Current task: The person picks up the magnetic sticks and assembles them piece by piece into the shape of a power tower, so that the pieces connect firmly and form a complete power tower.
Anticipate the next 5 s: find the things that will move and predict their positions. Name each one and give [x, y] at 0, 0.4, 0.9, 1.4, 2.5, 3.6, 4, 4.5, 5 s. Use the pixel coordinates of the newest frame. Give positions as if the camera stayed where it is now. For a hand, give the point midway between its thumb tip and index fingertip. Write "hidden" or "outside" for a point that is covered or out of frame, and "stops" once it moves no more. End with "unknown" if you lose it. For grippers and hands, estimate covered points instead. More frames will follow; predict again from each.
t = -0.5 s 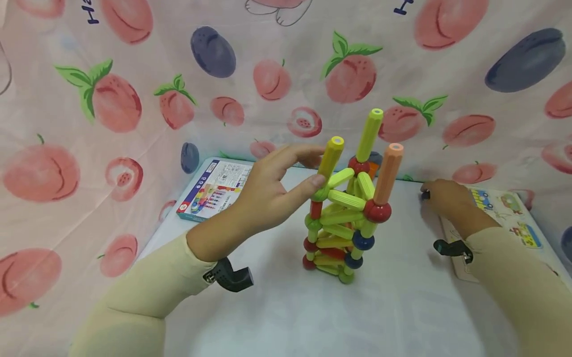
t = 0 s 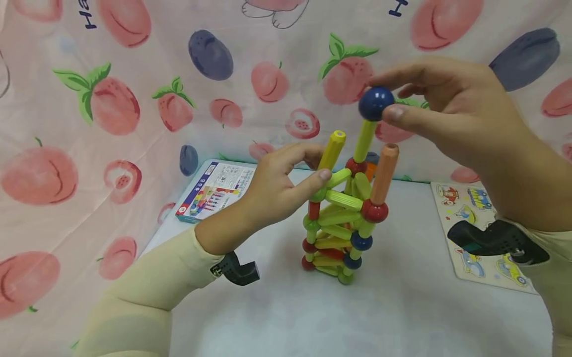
dark blue magnetic ball: [376, 104] [348, 118] [346, 116] [357, 119] [365, 125] [384, 78] [385, 71] stops
magnetic stick and ball tower: [339, 218] [339, 218] [339, 218] [339, 218] [339, 218] [361, 169] [362, 161] stops
peach magnetic stick: [383, 175] [383, 175] [383, 175] [383, 175] [383, 175] [389, 115] [388, 107] stops
yellow magnetic stick: [331, 155] [332, 155] [329, 158] [334, 160] [338, 162] [362, 114] [364, 105] stops
lime green magnetic stick: [365, 140] [365, 140] [365, 140] [358, 147] [358, 154] hidden hidden hidden hidden
left hand: [330, 167] [334, 145] [339, 115] [351, 119] [306, 200] [331, 218] [333, 210] stops
right hand: [381, 104] [348, 115] [370, 118] [373, 130] unknown

